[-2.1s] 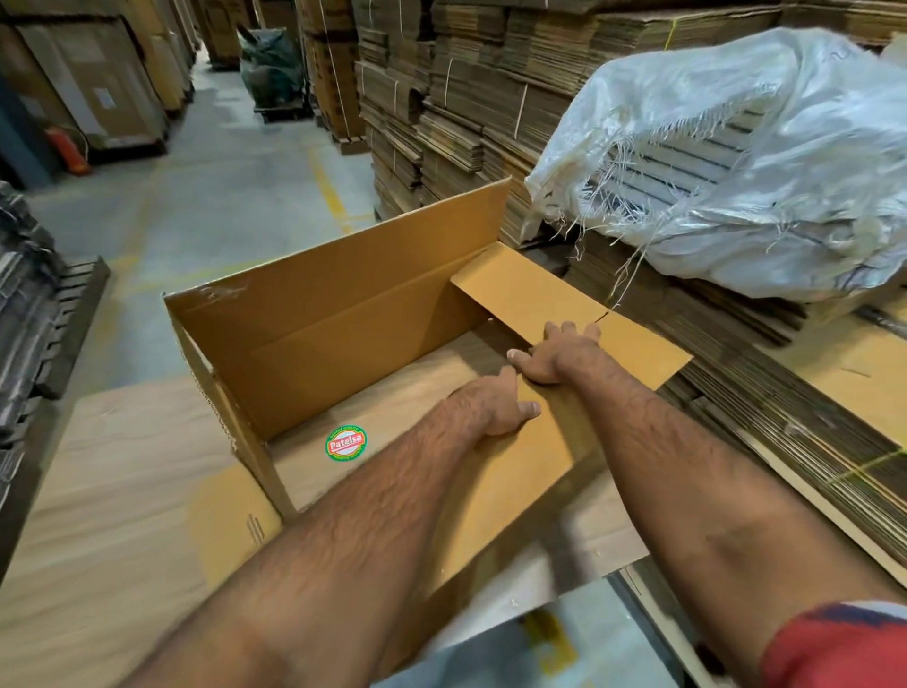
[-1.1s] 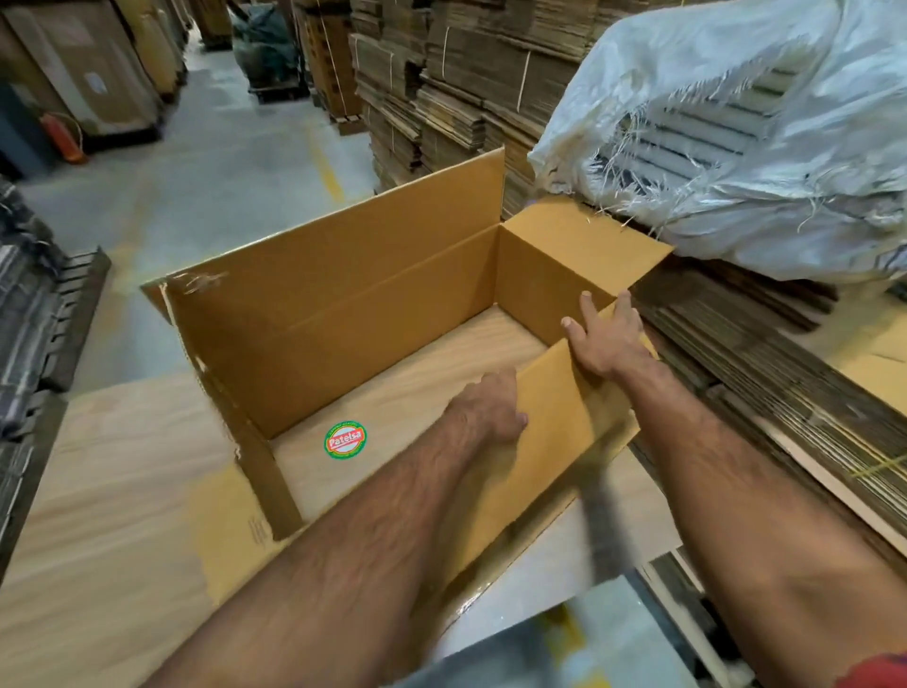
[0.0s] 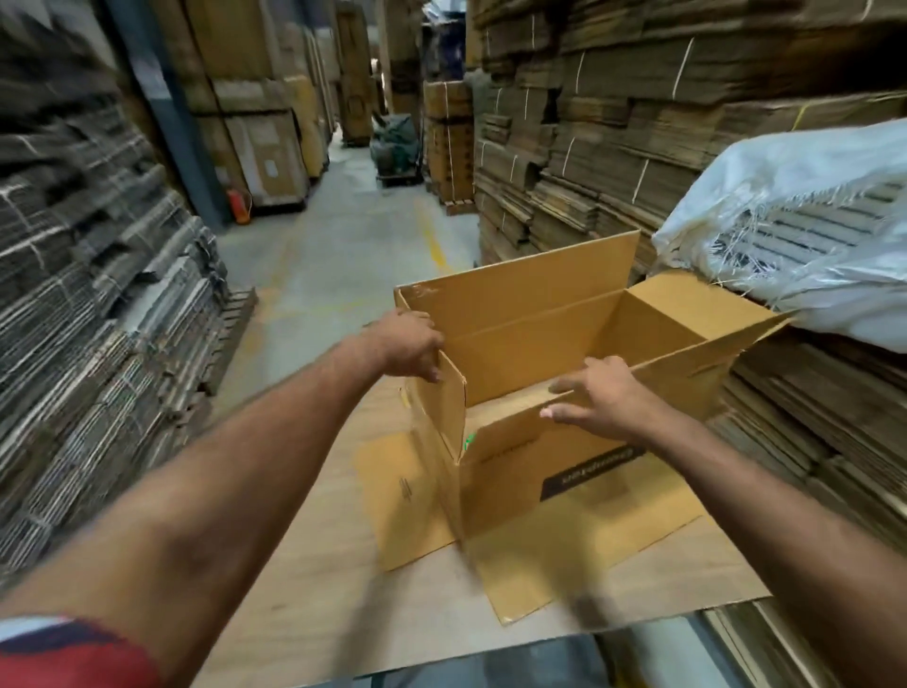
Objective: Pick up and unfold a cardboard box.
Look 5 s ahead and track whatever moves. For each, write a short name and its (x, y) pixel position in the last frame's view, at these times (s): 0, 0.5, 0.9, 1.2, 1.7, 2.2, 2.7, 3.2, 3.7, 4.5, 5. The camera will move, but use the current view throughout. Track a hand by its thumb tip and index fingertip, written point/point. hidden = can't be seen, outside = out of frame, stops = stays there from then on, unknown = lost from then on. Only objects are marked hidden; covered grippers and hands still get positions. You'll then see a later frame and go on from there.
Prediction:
brown Crompton cardboard box: (553, 411) (555, 375) (545, 261) (540, 237) (540, 282) (526, 296) (453, 244) (388, 340) (336, 282) (277, 505) (263, 522)
left hand: (437, 382)/(434, 354) (421, 248)/(398, 203) (398, 121)/(381, 88) (379, 165)/(357, 128) (399, 141)/(385, 139) (368, 199)/(303, 116) (257, 261)/(259, 231) (264, 301)/(267, 313) (273, 280)/(260, 291) (178, 637)/(187, 636) outside
right hand: (537, 412)/(553, 391) (553, 256)/(589, 272) (551, 92)/(593, 54) (531, 106)/(567, 32) (535, 118)/(577, 87) (476, 179)/(534, 170) (412, 89)/(482, 63) (416, 244)/(428, 228) (450, 353)/(413, 305) (387, 585)/(366, 565) (403, 649)/(359, 596)

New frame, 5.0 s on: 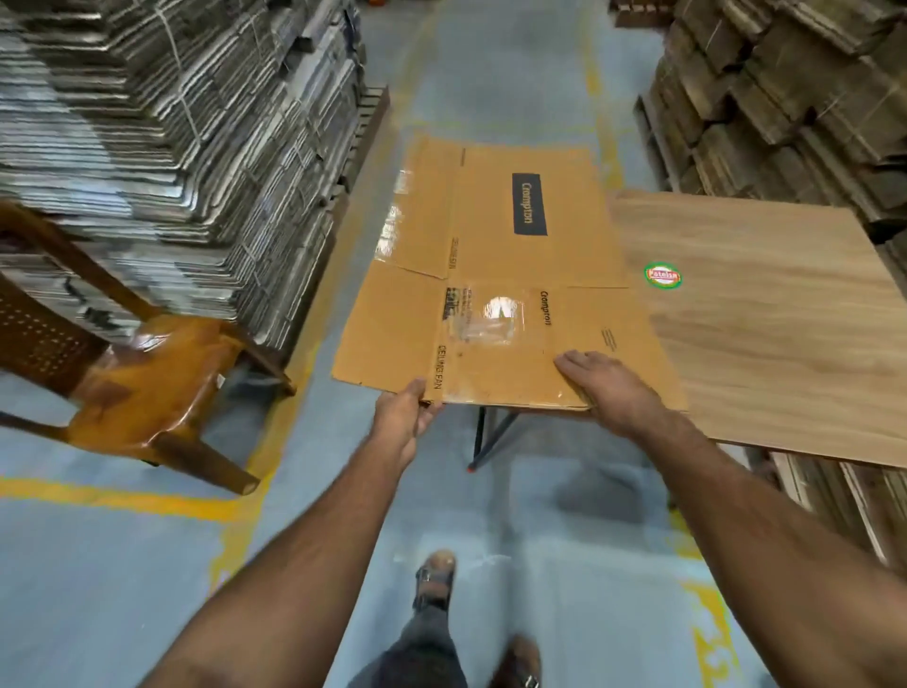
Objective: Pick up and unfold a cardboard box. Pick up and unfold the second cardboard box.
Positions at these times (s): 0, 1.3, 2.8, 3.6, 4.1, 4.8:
left hand: (421, 380)/(427, 384) (429, 394)/(436, 397) outside outside outside outside
right hand: (593, 400)/(560, 354) (558, 436)/(545, 392) outside outside outside outside

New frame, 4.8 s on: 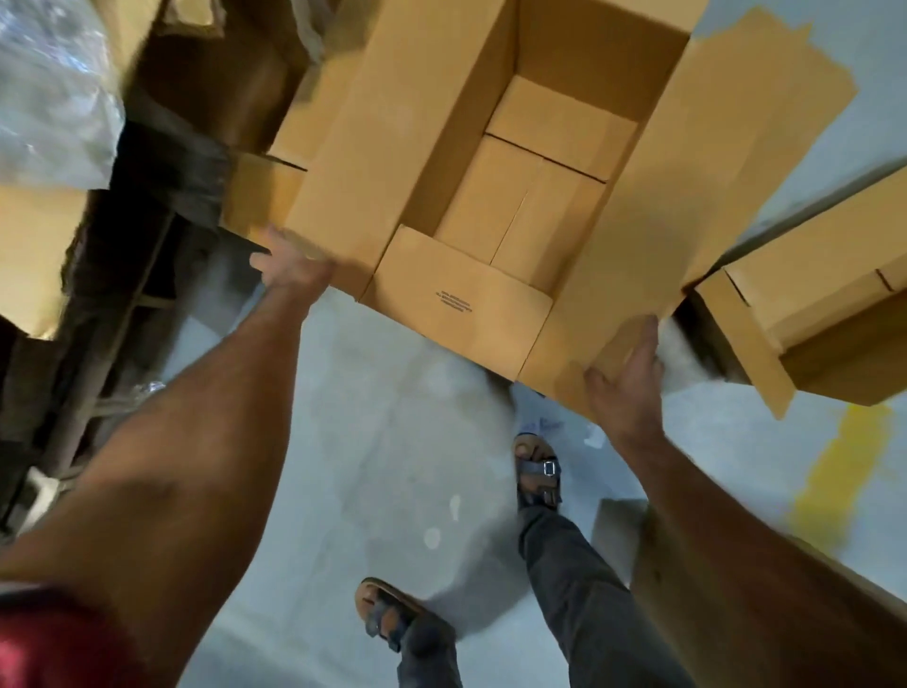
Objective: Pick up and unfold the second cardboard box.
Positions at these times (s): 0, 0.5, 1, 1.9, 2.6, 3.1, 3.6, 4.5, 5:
brown Crompton cardboard box: (524, 177) (547, 196) (546, 251) hidden hidden hidden hidden hidden hidden
left hand: (332, 259)/(276, 235) (382, 285)/(380, 289) (384, 475)/(377, 497) unknown
right hand: (595, 371)/(649, 319) (619, 363)/(629, 335) (726, 497)/(724, 462) unknown

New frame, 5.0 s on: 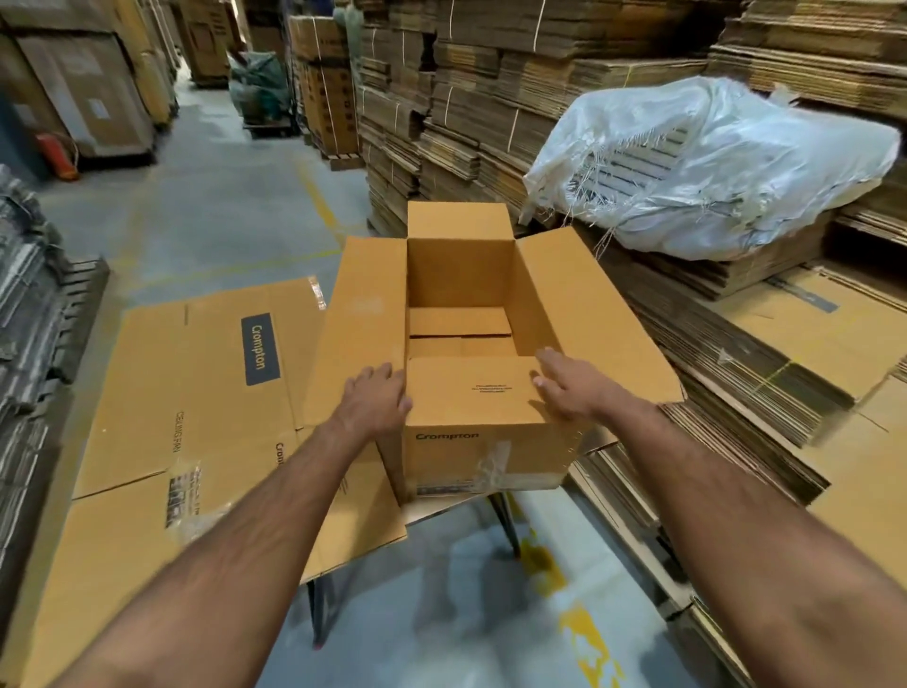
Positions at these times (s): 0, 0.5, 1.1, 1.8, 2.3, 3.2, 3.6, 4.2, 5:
brown Crompton cardboard box: (472, 348) (476, 347) (482, 350) (482, 349) (489, 350) (535, 217) (534, 328) (535, 346) (540, 339)
left hand: (407, 396)/(397, 383) (417, 408)/(399, 379) (426, 364)/(396, 373) (453, 448)/(432, 380) (523, 430)/(500, 420) (468, 331)/(513, 338) (498, 405)/(544, 434) (511, 381)/(520, 390) (515, 369)/(510, 357)
right hand: (534, 379)/(538, 352) (521, 365)/(537, 355) (556, 385)/(550, 402) (519, 433)/(547, 435) (547, 440)/(614, 392) (510, 304)/(565, 187) (530, 373)/(508, 296) (561, 409)/(547, 369) (532, 355)/(541, 315)

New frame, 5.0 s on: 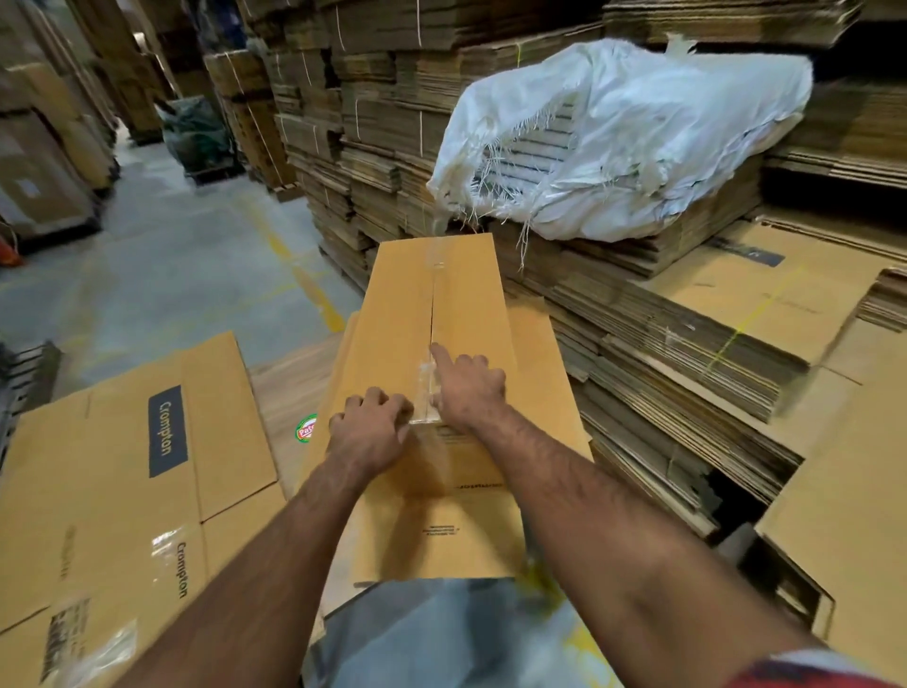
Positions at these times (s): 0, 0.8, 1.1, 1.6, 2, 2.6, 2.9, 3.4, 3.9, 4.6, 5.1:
brown Crompton cardboard box: (437, 376) (440, 371) (422, 380) (405, 386) (400, 388) (395, 381) (403, 382) (413, 383) (416, 382) (437, 386) (451, 389)
left hand: (409, 418)/(407, 402) (411, 414)/(396, 395) (405, 434)/(394, 391) (400, 434)/(388, 393) (400, 434)/(388, 394) (407, 408)/(393, 398) (416, 441)/(388, 392) (415, 442)/(387, 388) (387, 400)/(374, 366) (457, 442)/(457, 429) (405, 380)/(406, 369)
right hand: (430, 396)/(435, 347) (439, 358)/(430, 358) (436, 368)/(431, 370) (441, 384)/(436, 383) (414, 367)/(411, 368) (396, 431)/(390, 440) (409, 481)/(404, 493) (444, 436)/(443, 460) (449, 404)/(492, 385) (558, 410)/(576, 387) (500, 429)/(491, 383)

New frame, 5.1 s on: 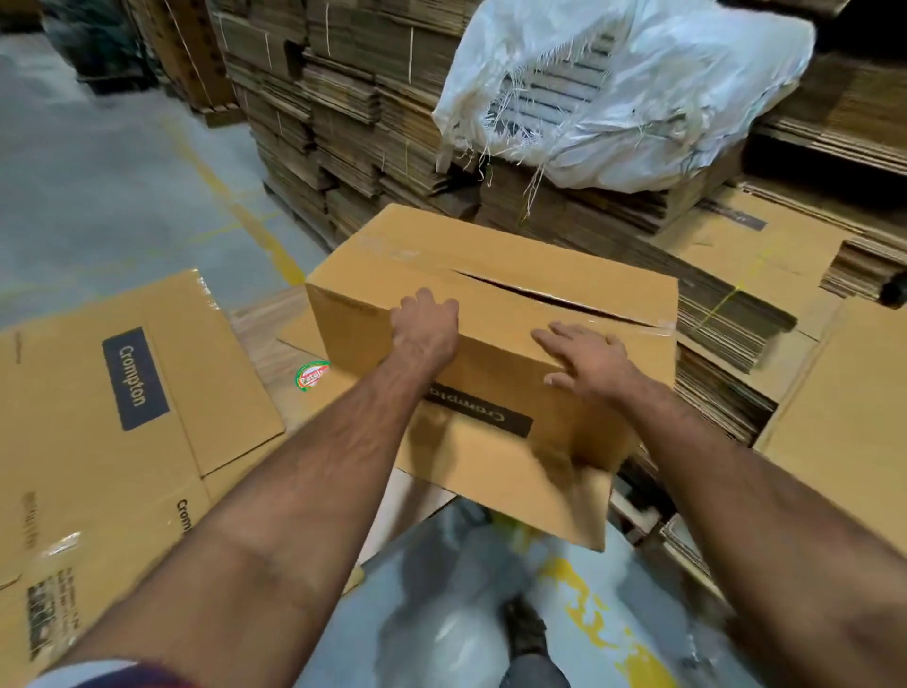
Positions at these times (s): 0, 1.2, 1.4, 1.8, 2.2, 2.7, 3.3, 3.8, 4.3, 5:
brown Crompton cardboard box: (496, 333) (459, 300) (467, 294) (476, 317) (459, 315) (467, 326) (471, 323) (471, 321) (469, 323) (463, 330)
left hand: (448, 322)/(444, 312) (352, 343)/(332, 329) (375, 342)/(368, 337) (420, 320)/(381, 287) (419, 336)/(367, 310) (452, 375)/(413, 325) (462, 394)/(433, 321) (461, 399)/(432, 320) (461, 398)/(431, 320) (456, 392)/(429, 320)
right hand: (549, 374)/(537, 327) (345, 398)/(393, 318) (375, 366)/(418, 313) (482, 403)/(478, 347) (492, 396)/(490, 346) (477, 321)/(479, 306) (479, 316)/(475, 319) (486, 353)/(480, 364) (503, 353)/(493, 361) (484, 350)/(480, 356)

